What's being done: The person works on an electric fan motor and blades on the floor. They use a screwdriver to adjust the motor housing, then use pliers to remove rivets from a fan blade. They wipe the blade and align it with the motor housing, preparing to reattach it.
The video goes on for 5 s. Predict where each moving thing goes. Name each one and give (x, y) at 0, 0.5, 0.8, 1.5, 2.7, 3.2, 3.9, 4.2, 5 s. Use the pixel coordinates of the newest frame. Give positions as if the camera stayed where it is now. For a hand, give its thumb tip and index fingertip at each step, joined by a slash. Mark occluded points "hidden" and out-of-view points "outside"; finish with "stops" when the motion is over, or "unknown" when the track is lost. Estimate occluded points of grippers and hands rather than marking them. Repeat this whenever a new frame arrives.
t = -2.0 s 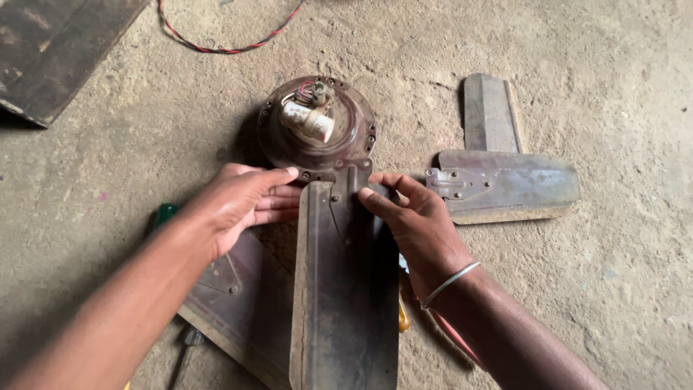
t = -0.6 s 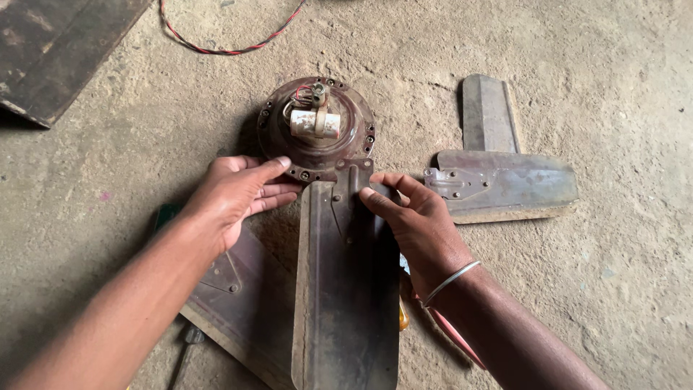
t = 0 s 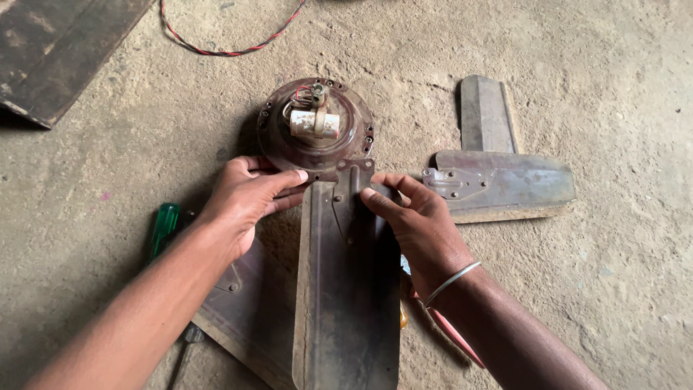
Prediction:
dark metal fan blade: (348, 284) (348, 283) (349, 284) (350, 285) (352, 283) (349, 277) (306, 256) (304, 257) (416, 243)
left hand: (301, 175)/(291, 165) (283, 165)/(270, 159) (290, 167)/(264, 153) (295, 171)/(270, 154) (283, 161)/(277, 158) (309, 179)/(306, 190) (297, 219)/(301, 210) (288, 218)/(290, 214) (348, 207)/(352, 216)
right hand: (366, 194)/(368, 187) (366, 195)/(367, 186) (368, 196)/(368, 187) (369, 196)/(371, 187) (371, 196)/(370, 187) (367, 200)/(369, 191) (357, 221)/(358, 216) (356, 207)/(356, 203) (388, 185)/(386, 171)

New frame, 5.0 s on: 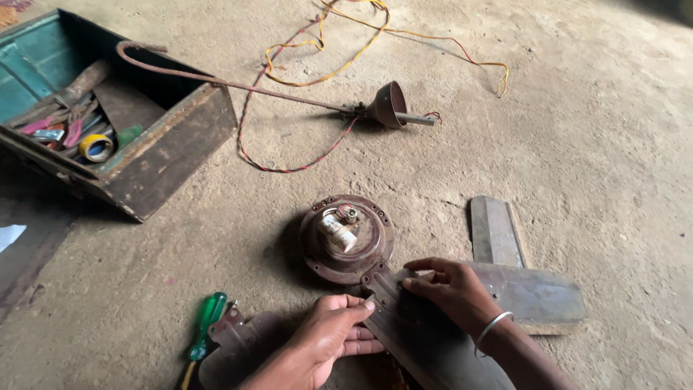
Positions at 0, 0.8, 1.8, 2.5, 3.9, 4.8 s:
small metal screw: hidden (375, 350) (375, 350) hidden (378, 289) (390, 266)
left hand: (372, 301)/(374, 310) (365, 286)/(371, 293) (366, 280)/(369, 285) (366, 280)/(369, 288) (358, 287)/(365, 291) (373, 305)/(371, 303)
right hand: (407, 283)/(405, 270) (407, 280)/(406, 263) (413, 277)/(414, 264) (373, 357)/(383, 355) (389, 296)/(388, 280) (398, 272)/(399, 261)

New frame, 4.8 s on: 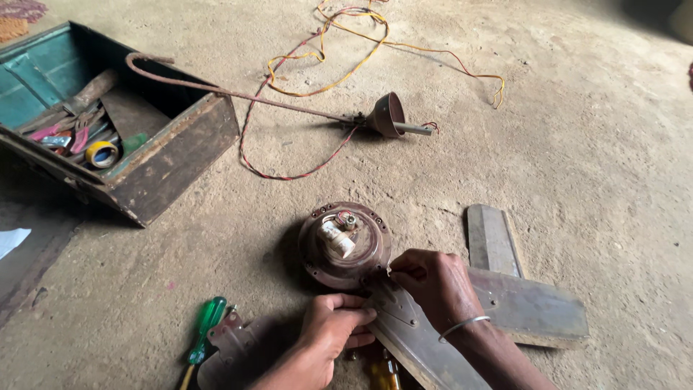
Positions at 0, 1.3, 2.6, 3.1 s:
dark metal fan blade: (427, 342) (422, 341) (417, 354) (425, 360)
right hand: (397, 277)/(398, 266) (386, 275)/(382, 264) (372, 285)/(369, 278) (373, 284)/(364, 278)

